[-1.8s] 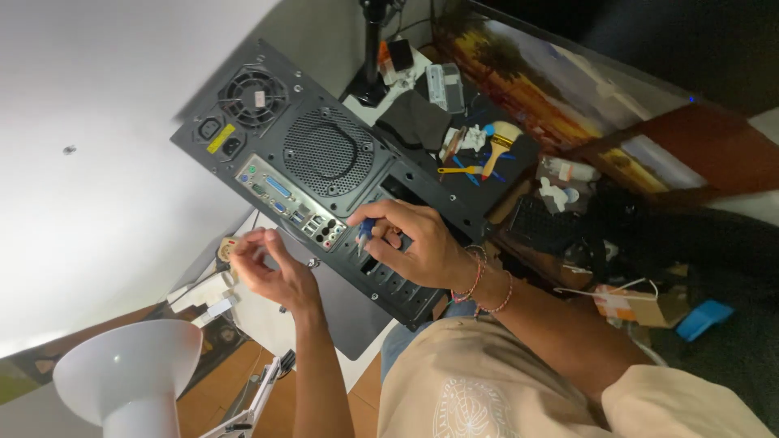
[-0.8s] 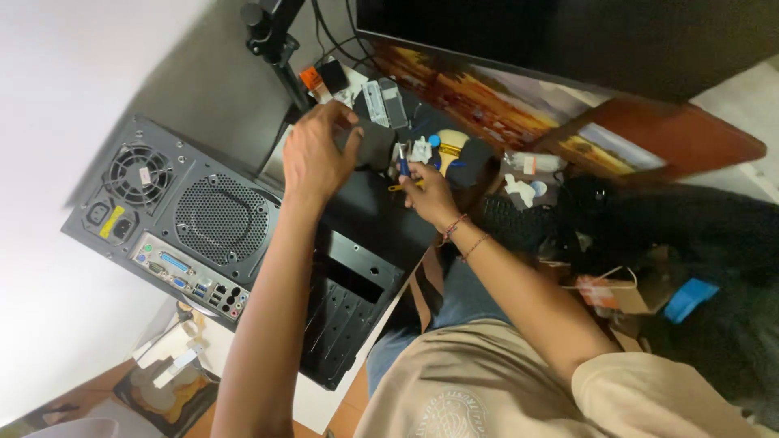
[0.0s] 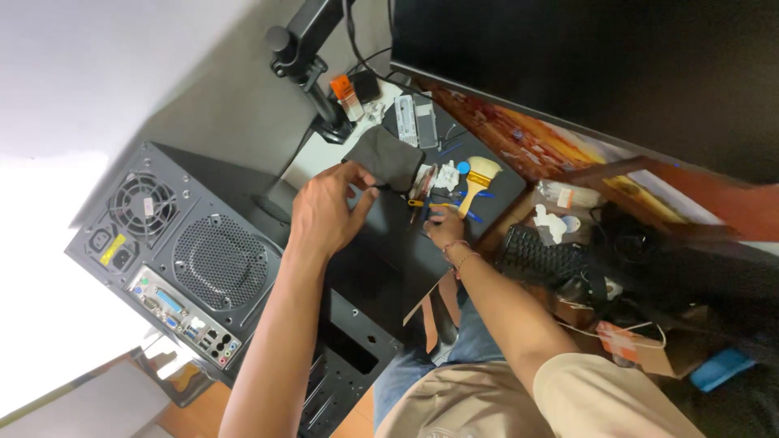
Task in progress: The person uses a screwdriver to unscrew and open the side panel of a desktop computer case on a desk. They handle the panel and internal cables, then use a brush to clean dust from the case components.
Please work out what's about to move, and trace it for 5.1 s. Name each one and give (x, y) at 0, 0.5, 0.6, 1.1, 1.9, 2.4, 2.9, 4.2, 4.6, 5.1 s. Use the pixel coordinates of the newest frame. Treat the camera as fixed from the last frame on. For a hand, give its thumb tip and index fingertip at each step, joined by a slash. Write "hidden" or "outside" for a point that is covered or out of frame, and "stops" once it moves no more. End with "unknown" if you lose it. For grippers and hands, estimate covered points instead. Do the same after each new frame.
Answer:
small blue-handled screwdriver: (428, 209) (561, 189) stops
thin coiled black cable: (627, 241) (627, 241) (627, 241) (627, 241) (627, 241) (627, 241) (692, 212) (682, 216) (675, 229) (671, 235)
left hand: (373, 195)/(366, 183) (450, 206)/(448, 191) (499, 210)/(495, 194) (690, 243)/(689, 234) (712, 204)/(716, 196) (726, 200)/(713, 186) (755, 231)/(735, 227) (696, 197)/(703, 217) (708, 195)/(709, 223) (698, 215)/(699, 191)
right hand: (426, 224)/(431, 207) (475, 212)/(468, 228) (518, 208)/(509, 238) (691, 248)/(664, 277) (778, 210)/(766, 213) (749, 208)/(735, 203) (778, 200)/(738, 191) (744, 218)/(766, 215) (727, 223)/(731, 214) (744, 221)/(725, 211)

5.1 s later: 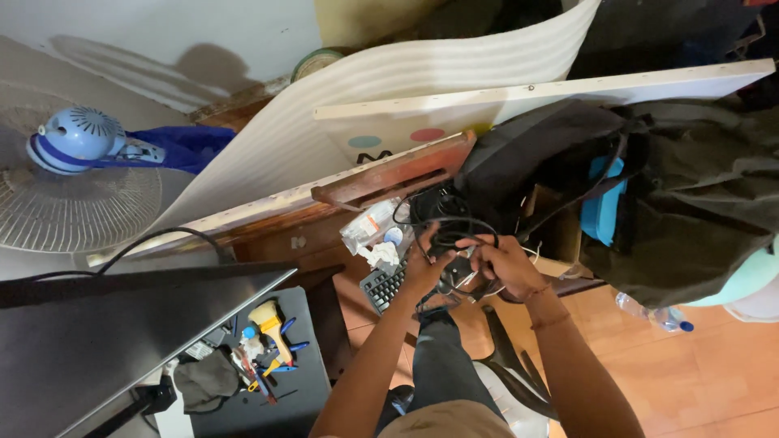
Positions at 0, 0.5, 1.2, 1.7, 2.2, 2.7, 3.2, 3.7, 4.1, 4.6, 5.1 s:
thin coiled black cable: (460, 247) (463, 234) (449, 246) (455, 243) (418, 277) (277, 379) outside (90, 429) (124, 399) (163, 434) (163, 434)
left hand: (451, 253)/(436, 226) (443, 239)/(450, 251) (430, 245)/(428, 251) (419, 239)/(429, 255) (386, 264)/(389, 268) (251, 416)/(254, 407) outside outside outside/(187, 424) (231, 395)/(244, 378) (410, 277)/(415, 275)
right hand: (483, 250)/(463, 247) (484, 240)/(484, 226) (463, 240)/(451, 231) (454, 264)/(446, 244) (431, 306)/(405, 279) (306, 409)/(285, 364) outside (111, 437)/(104, 419) (162, 406)/(154, 366) (257, 350)/(256, 348) (423, 278)/(420, 276)

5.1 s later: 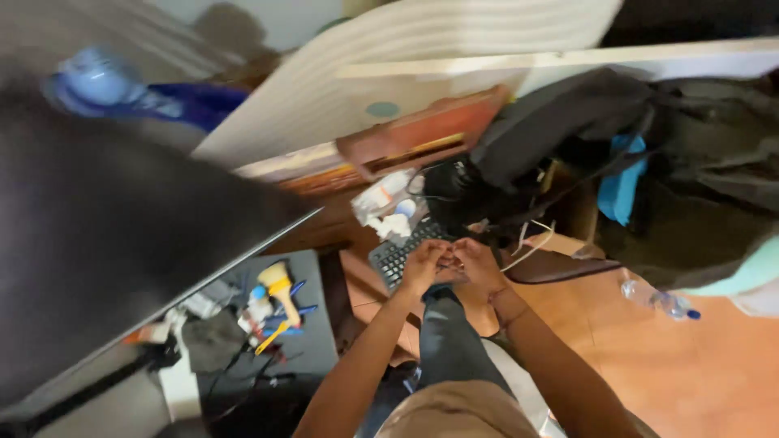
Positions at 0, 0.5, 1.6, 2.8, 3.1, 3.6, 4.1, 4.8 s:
thick black power cord: (443, 183) (416, 137) (454, 162) (504, 243) (461, 240) (283, 339) outside outside
left hand: (442, 247)/(446, 246) (438, 153)/(447, 123) (482, 166)/(472, 172) (483, 276)/(488, 295) (424, 320)/(448, 343) outside unknown
right hand: (455, 249)/(452, 248) (481, 210)/(480, 204) (483, 212)/(480, 213) (448, 275)/(438, 243) (433, 258)/(436, 250) (447, 224)/(453, 249) (371, 265)/(401, 310) outside

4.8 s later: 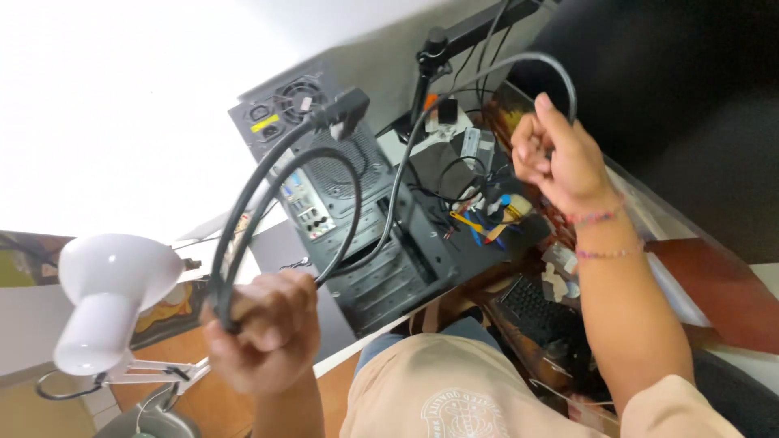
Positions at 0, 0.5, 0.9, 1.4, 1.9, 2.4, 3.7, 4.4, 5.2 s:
thick black power cord: (310, 207) (360, 221) (368, 196) (465, 180) (513, 169) (527, 170) (505, 151) stops
left hand: (205, 329)/(259, 341) (258, 293)/(302, 305) (298, 275)/(338, 290) (435, 238)/(445, 239) (465, 185)/(461, 172) (523, 181)/(491, 133) (504, 168)/(492, 152) stops
right hand: (545, 97)/(531, 153) (464, 117)/(454, 142) (443, 138)/(440, 117) (538, 85)/(473, 107) (552, 144)/(548, 111) (529, 181)/(519, 155) (479, 225)/(484, 218) (479, 225)/(482, 223) (469, 223)/(461, 216)

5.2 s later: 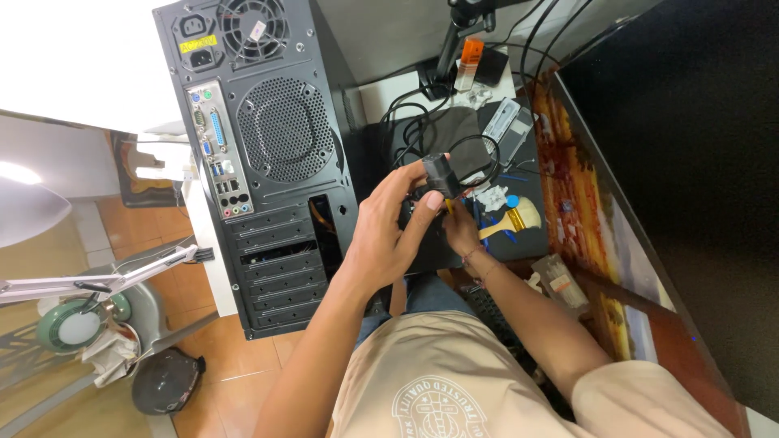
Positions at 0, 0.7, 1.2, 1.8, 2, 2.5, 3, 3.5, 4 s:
thick black power cord: (448, 174) (420, 212) (390, 204) (417, 196) (441, 197) (446, 183) (438, 176) (440, 183) (436, 192)
small yellow brush with white bristles: (449, 204) (311, 138) (267, 148) (297, 146) stops
left hand: (438, 196)/(433, 164) (414, 227)/(410, 204) (387, 217)/(378, 188) (417, 214)/(406, 187) (441, 213)/(430, 186) (441, 206)/(429, 179) (434, 198)/(418, 168) (433, 201)/(423, 173) (424, 202)/(425, 172)
right hand: (449, 214)/(443, 204) (323, 134)/(330, 121) (273, 151)/(273, 139) (413, 141)/(412, 133) (465, 177)/(468, 168) (451, 208)/(451, 207) (445, 203)/(459, 206) (456, 208)/(462, 211) (483, 207)/(488, 202)

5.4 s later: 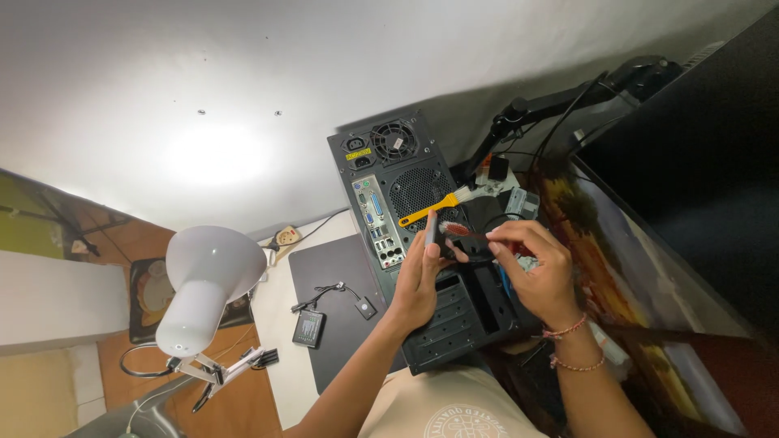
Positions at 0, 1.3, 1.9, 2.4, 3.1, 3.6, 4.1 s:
thick black power cord: (443, 241) (464, 254) (470, 254) (468, 253) (470, 251) (471, 256) (476, 258)
red toothbrush: (477, 235) (483, 223) (492, 240) (497, 219) (493, 217) (489, 235) (495, 231)
left hand: (429, 246)/(435, 213) (456, 247)/(449, 215) (468, 254)/(446, 214) (468, 254)/(454, 215) (469, 254)/(457, 216) (469, 255)/(455, 215) (478, 261)/(462, 219)
right hand: (491, 247)/(492, 237) (500, 225)/(497, 217) (505, 251)/(503, 242) (505, 233)/(503, 225) (504, 227)/(503, 220) (502, 231)/(502, 223) (512, 229)/(507, 220)

